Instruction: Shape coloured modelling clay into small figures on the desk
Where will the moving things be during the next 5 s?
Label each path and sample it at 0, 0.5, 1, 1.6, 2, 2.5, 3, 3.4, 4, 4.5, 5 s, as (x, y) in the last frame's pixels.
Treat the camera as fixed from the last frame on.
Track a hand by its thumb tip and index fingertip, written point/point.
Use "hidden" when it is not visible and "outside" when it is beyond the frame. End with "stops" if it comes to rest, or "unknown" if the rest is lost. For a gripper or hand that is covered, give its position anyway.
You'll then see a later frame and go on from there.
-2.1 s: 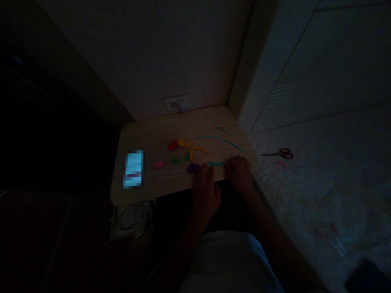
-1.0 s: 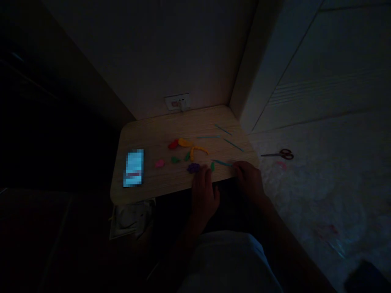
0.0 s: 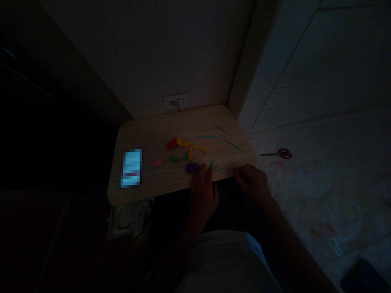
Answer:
light blue plastic clay knife: (224, 169) (223, 170) (223, 170) (223, 172) (240, 164) (244, 163) (230, 163) (227, 166) (225, 169) stops
right hand: (235, 173)/(231, 174) (229, 173)/(227, 176) (230, 174)/(227, 176) (233, 174)/(231, 175) (235, 168)/(237, 173) (232, 168)/(233, 168) (223, 168)/(221, 166) (220, 167)/(219, 168) (219, 168)/(218, 170) stops

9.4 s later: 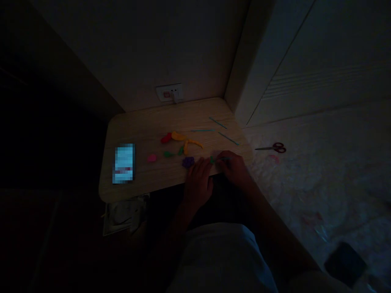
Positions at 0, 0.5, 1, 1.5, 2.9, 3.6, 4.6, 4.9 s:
light blue plastic clay knife: (224, 160) (225, 160) (225, 160) (225, 161) (235, 153) (225, 159) (224, 162) (224, 162)
left hand: (210, 179)/(214, 163) (210, 178)/(214, 161) (209, 178)/(214, 162) (209, 179)/(214, 163) (209, 164)/(215, 159) (208, 168)/(212, 166) (208, 171)/(213, 165) (208, 171)/(214, 165)
right hand: (218, 160)/(216, 162) (219, 161)/(217, 163) (220, 161)/(218, 163) (219, 161)/(217, 163) (226, 154)/(226, 157) (218, 161)/(218, 163) stops

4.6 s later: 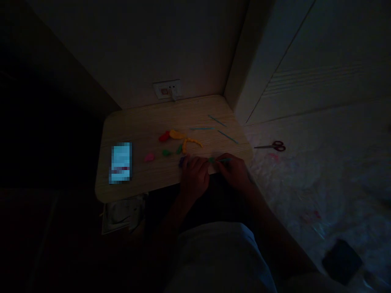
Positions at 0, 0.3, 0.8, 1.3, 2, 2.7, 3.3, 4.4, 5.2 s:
light blue plastic clay knife: (223, 161) (223, 161) (224, 161) (224, 161) (224, 161) (224, 163) (225, 162) (228, 158) (237, 150)
left hand: (207, 170)/(212, 164) (207, 170)/(213, 163) (207, 170)/(212, 163) (207, 170)/(213, 163) (207, 171)/(211, 166) (207, 170)/(212, 166) (206, 171)/(210, 169) (206, 171)/(211, 164) (212, 164)/(215, 164)
right hand: (217, 161)/(215, 163) (217, 162)/(215, 163) (220, 162)/(218, 163) (218, 162)/(216, 164) (218, 162)/(216, 163) (219, 163)/(217, 164) (220, 162)/(218, 164) (222, 159)/(220, 160) (227, 152)/(226, 153)

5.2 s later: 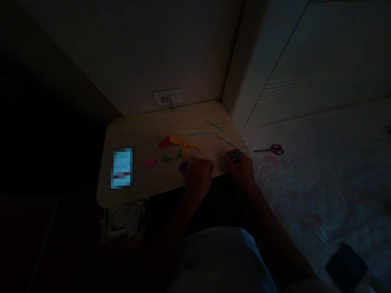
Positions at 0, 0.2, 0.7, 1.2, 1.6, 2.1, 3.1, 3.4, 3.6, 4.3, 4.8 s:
light blue plastic clay knife: (234, 155) (229, 152) (221, 153) (222, 155) (215, 153) (211, 153) stops
leaf-shaped green clay piece: (211, 164) (211, 163) (202, 159) (200, 160) (201, 163) (206, 167) (202, 168) (202, 168) (211, 160) (208, 164) (208, 164)
left hand: (211, 168)/(214, 168) (211, 166)/(204, 161) (204, 160)/(196, 159) (204, 163)/(197, 156) (205, 165)/(199, 161) (208, 169)/(200, 161) (200, 164)/(197, 170) (200, 165)/(199, 173) (180, 161)/(186, 164) (158, 166)/(160, 162) (167, 161)/(169, 156)
right hand: (225, 156)/(225, 157) (221, 156)/(222, 156) (219, 159)/(214, 162) (220, 156)/(217, 156) (219, 155)/(213, 152) (212, 157)/(210, 157) (205, 169)/(207, 173) (203, 170)/(204, 171) (212, 160)/(212, 162) (220, 157)/(218, 157) (216, 159)/(214, 159)

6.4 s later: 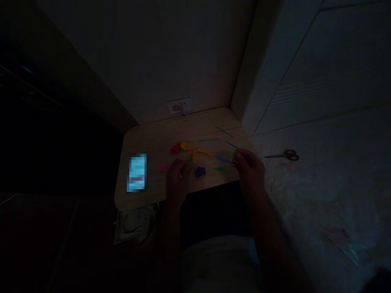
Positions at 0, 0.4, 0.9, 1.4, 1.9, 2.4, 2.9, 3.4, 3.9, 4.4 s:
small green clay bit: (235, 154) (220, 161) (217, 164) (213, 167) (209, 170) (210, 173) (210, 171) (210, 172) hidden hidden
left hand: (191, 165)/(193, 165) (182, 162)/(182, 157) (186, 168)/(187, 157) (208, 168)/(207, 165) (206, 167)/(206, 168) (207, 169)/(206, 167) (207, 170)/(205, 167) (215, 176)/(209, 167) (215, 176)/(214, 174) (210, 174)/(205, 173)
right hand: (237, 153)/(237, 152) (222, 161)/(221, 158) (220, 161)/(217, 160) (211, 167)/(212, 168) (211, 171)/(213, 168) (205, 178)/(207, 167) (211, 172)/(212, 170) (211, 171)/(213, 173) (212, 171)/(214, 174) (211, 178)/(212, 175)

